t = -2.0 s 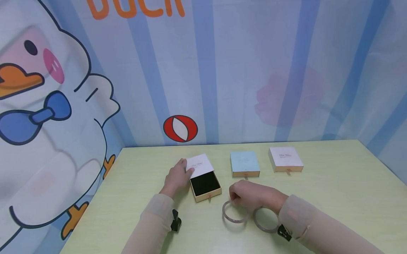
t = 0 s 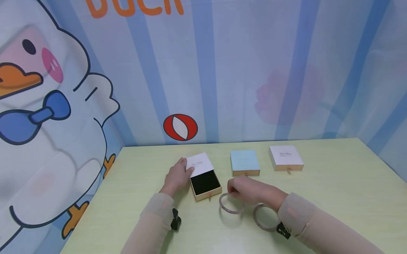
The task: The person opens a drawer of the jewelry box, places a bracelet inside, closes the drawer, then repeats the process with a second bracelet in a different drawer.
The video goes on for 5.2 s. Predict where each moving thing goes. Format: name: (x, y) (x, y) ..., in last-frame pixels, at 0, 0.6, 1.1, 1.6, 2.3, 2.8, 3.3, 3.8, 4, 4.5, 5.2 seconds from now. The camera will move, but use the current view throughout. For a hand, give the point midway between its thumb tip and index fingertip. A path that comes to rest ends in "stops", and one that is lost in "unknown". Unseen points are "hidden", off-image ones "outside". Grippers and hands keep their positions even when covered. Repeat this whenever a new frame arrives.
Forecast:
pale translucent bangle: (232, 203) (231, 202) (229, 201) (228, 199) (226, 196) (223, 193) (221, 190) (219, 187) (218, 186) (216, 184) (212, 182)
right hand: (228, 190) (227, 189) (226, 188) (226, 185) (225, 182) (223, 180) (222, 178) (220, 175) stops

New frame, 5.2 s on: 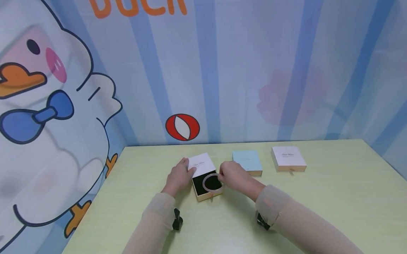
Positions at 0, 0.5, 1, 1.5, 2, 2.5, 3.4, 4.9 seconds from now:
pale translucent bangle: (214, 183) (213, 183) (211, 183) (209, 182) (207, 183) (206, 183) stops
right hand: (220, 174) (220, 174) (216, 174) (214, 172) (213, 172) (211, 174) stops

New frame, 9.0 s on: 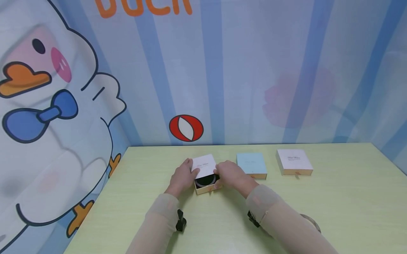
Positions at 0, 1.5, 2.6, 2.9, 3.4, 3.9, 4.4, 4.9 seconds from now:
right hand: (213, 177) (213, 176) (213, 177) (213, 176) (215, 174) (214, 173) (214, 172) (214, 168)

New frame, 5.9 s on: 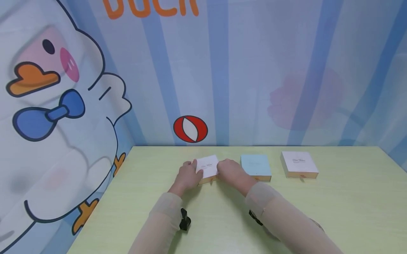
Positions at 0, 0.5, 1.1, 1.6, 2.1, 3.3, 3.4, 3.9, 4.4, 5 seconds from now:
left hand: (199, 161) (199, 166) (201, 176) (202, 174) (202, 171) (200, 166) (200, 165) (201, 164) (205, 164) (210, 164)
right hand: (218, 170) (219, 175) (221, 174) (218, 174) (217, 173) (216, 173) (216, 173) (219, 171) (224, 170) (231, 167)

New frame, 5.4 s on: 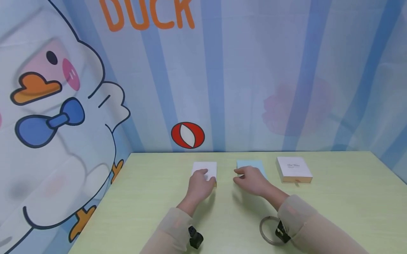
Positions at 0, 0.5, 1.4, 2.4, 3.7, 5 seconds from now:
right hand: (231, 170) (238, 168) (246, 167) (253, 167) (257, 170) (255, 172)

